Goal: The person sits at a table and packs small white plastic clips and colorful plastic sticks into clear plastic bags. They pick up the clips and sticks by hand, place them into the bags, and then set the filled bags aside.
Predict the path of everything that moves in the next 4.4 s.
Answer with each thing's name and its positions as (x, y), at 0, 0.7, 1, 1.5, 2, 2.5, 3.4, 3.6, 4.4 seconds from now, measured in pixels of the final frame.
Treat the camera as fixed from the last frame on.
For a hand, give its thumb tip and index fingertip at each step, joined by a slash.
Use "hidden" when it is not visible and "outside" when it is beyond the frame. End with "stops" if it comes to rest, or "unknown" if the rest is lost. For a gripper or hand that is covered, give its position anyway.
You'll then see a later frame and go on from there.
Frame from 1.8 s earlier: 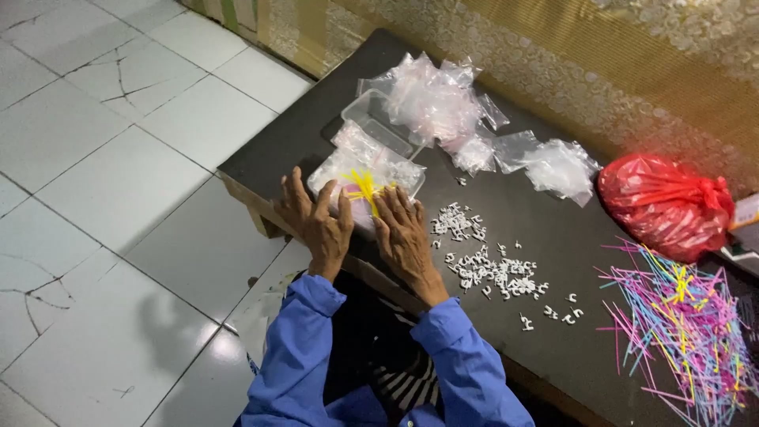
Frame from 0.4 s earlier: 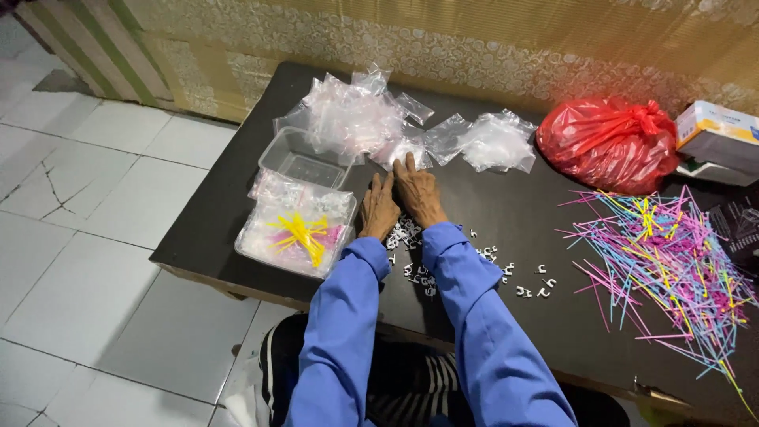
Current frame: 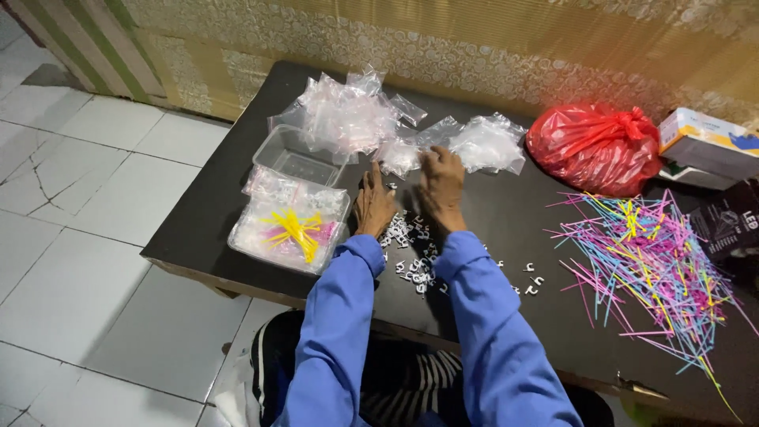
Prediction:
small clear zip bag with red seal line: (420, 159) (452, 191) (455, 185) (457, 187) (447, 181) (442, 174) (454, 190) stops
left hand: (393, 193)/(374, 160) (435, 186)/(427, 171) (436, 184)/(442, 177) (443, 190)/(434, 188) (450, 197)/(450, 196) (440, 191)/(437, 191) (450, 198)/(450, 195) stops
right hand: (422, 159)/(424, 160) (472, 186)/(463, 188) (477, 184)/(468, 187) (473, 184)/(483, 174) (458, 192)/(456, 189) (456, 201)/(445, 196) (460, 196)/(460, 193) (453, 198)/(483, 167) (451, 200)/(457, 197)

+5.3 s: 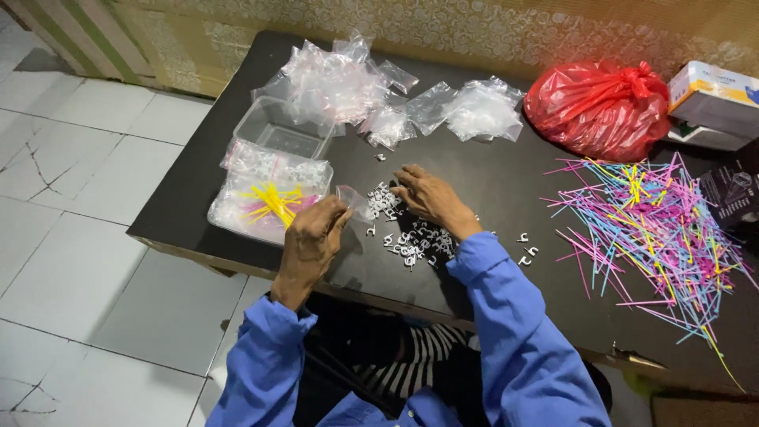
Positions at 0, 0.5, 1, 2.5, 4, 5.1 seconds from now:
small clear zip bag with red seal line: (352, 203) (338, 208) (378, 203) (449, 199) (427, 201) (439, 202)
bunch of small white plastic clips: hidden hidden hidden (462, 190) (426, 209) (430, 210)
left hand: (353, 212)/(349, 217) (338, 217)/(333, 219) (379, 214)/(374, 216) (446, 213)/(445, 200) (429, 198)/(424, 184) (446, 208)/(438, 196)
right hand: (396, 190)/(394, 176) (352, 207)/(353, 186) (442, 227)/(435, 208) (460, 196)/(460, 183) (463, 236)/(458, 217) (452, 189)/(450, 179)

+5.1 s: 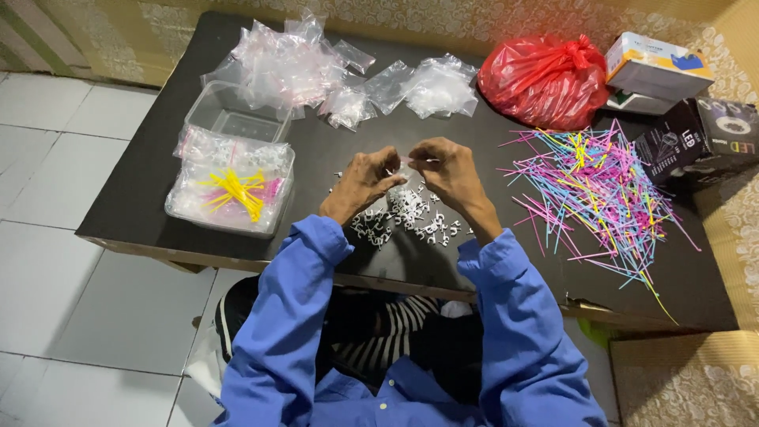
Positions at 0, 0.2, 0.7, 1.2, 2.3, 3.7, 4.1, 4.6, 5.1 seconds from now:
small clear zip bag with red seal line: (401, 176) (397, 174) (387, 177) (404, 168) (409, 153) (394, 148) (390, 147) (393, 150) (387, 146)
bunch of small white plastic clips: (394, 184) (394, 184) (388, 186) hidden (402, 160) (392, 161) stops
left hand: (408, 181)/(399, 170) (402, 175)/(395, 165) (391, 164)/(384, 162) (407, 174)/(400, 169) (401, 174)/(398, 157) (388, 148)/(384, 152) (387, 144)/(385, 150) (398, 161)/(389, 147) (393, 156)/(381, 139)
right hand: (412, 162)/(410, 153) (421, 180)/(419, 174) (425, 204)/(417, 192) (410, 164)/(407, 149) (410, 152)/(405, 154) (395, 168)/(401, 146) (399, 164)/(401, 146) (400, 157)/(400, 152) (397, 165)/(402, 149)

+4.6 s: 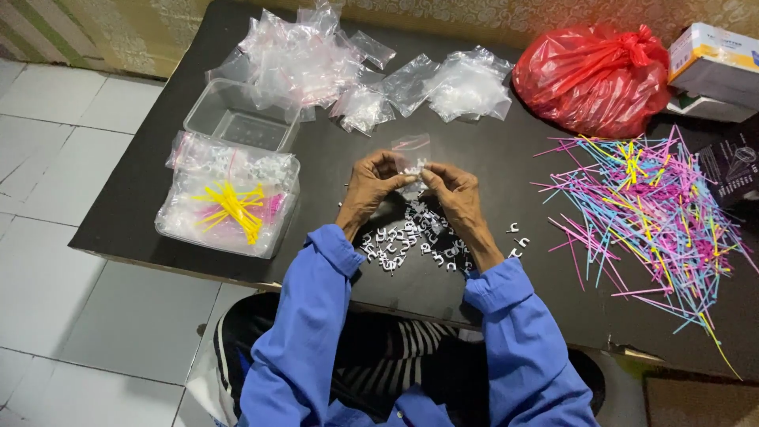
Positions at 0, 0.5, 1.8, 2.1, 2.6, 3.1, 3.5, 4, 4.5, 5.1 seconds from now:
small clear zip bag with red seal line: (412, 165) (405, 159) (407, 164) (405, 158) (369, 151) (222, 146) (213, 149) (206, 156) (215, 157) (215, 157)
bunch of small white plastic clips: (414, 176) (411, 171) (413, 175) (411, 171) (376, 164) (231, 151) (221, 156) (213, 160) (223, 160) (223, 160)
left hand: (417, 178)/(407, 161) (411, 170)/(398, 150) (412, 168)/(403, 161) (399, 160)/(397, 159) (351, 158)/(350, 157) (203, 156)/(199, 158) (196, 173)/(193, 172) (189, 173)/(182, 177) (170, 164)/(156, 162) (382, 135)/(373, 123)
right hand: (419, 173)/(419, 166) (416, 182)/(422, 162) (413, 187)/(421, 165) (416, 183)/(426, 161) (396, 169)/(399, 151) (250, 149)/(259, 133) (252, 162)/(244, 134) (244, 173)/(238, 164) (239, 173)/(237, 156) (401, 130)/(410, 119)

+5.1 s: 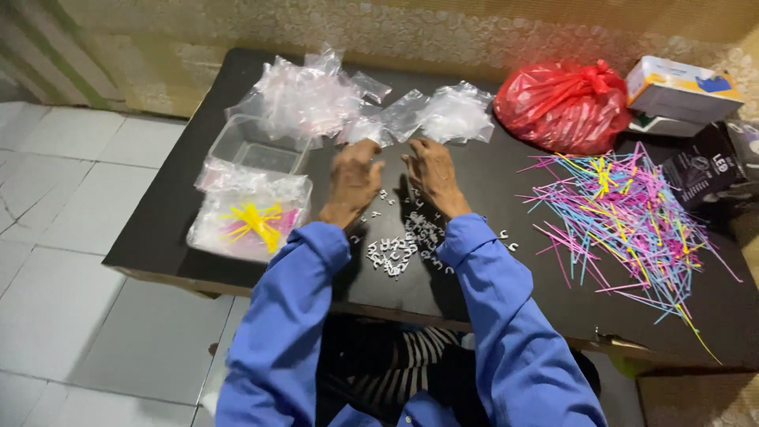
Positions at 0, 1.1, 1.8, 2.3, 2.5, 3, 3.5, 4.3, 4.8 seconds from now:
larger clear plastic bag: (404, 114) (404, 114) (412, 130) (429, 150) (442, 152) (454, 176) (454, 176) (455, 162) (458, 163)
left hand: (384, 158)/(377, 149) (414, 158)/(412, 149) (416, 152)/(413, 148) (427, 163)/(419, 147) (439, 153)/(435, 145) (439, 164)/(435, 161) (435, 152)/(432, 155) (467, 179)/(466, 178) (456, 180)/(448, 171)
right hand: (400, 155)/(408, 145) (420, 173)/(423, 142) (420, 172)/(432, 129) (447, 155)/(444, 150) (454, 142)/(460, 139) (478, 167)/(477, 172) (486, 172)/(482, 174) (466, 174)/(470, 175) (472, 173)/(474, 175)

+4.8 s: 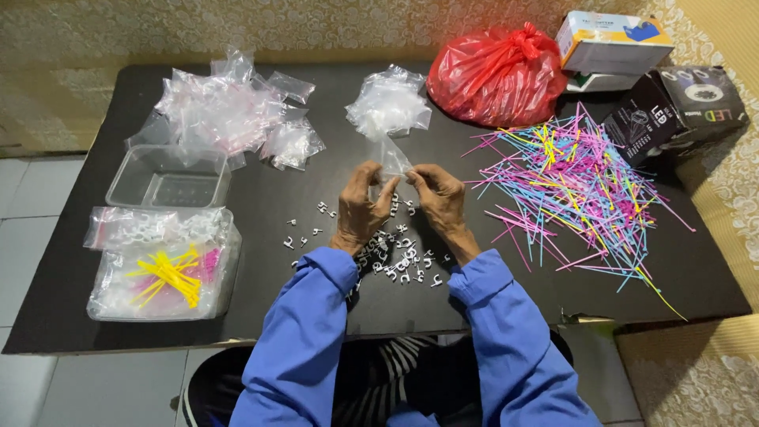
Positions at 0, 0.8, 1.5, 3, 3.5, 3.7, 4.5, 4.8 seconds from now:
larger clear plastic bag: (393, 160) (386, 157) (382, 157) (389, 152) (390, 155) (393, 153) (419, 192) (436, 191)
left hand: (393, 179)/(382, 171) (377, 184)/(381, 174) (378, 175)/(383, 165) (386, 174)/(384, 174) (377, 180)/(385, 171) (375, 184)/(385, 172) (406, 193)/(409, 200) (423, 190)/(426, 195)
right hand: (407, 170)/(410, 172) (407, 176)/(407, 174) (395, 191)/(381, 187) (403, 188)/(393, 164) (400, 189)/(390, 171) (396, 185)/(390, 166) (516, 194)/(504, 186) (529, 202)/(527, 195)

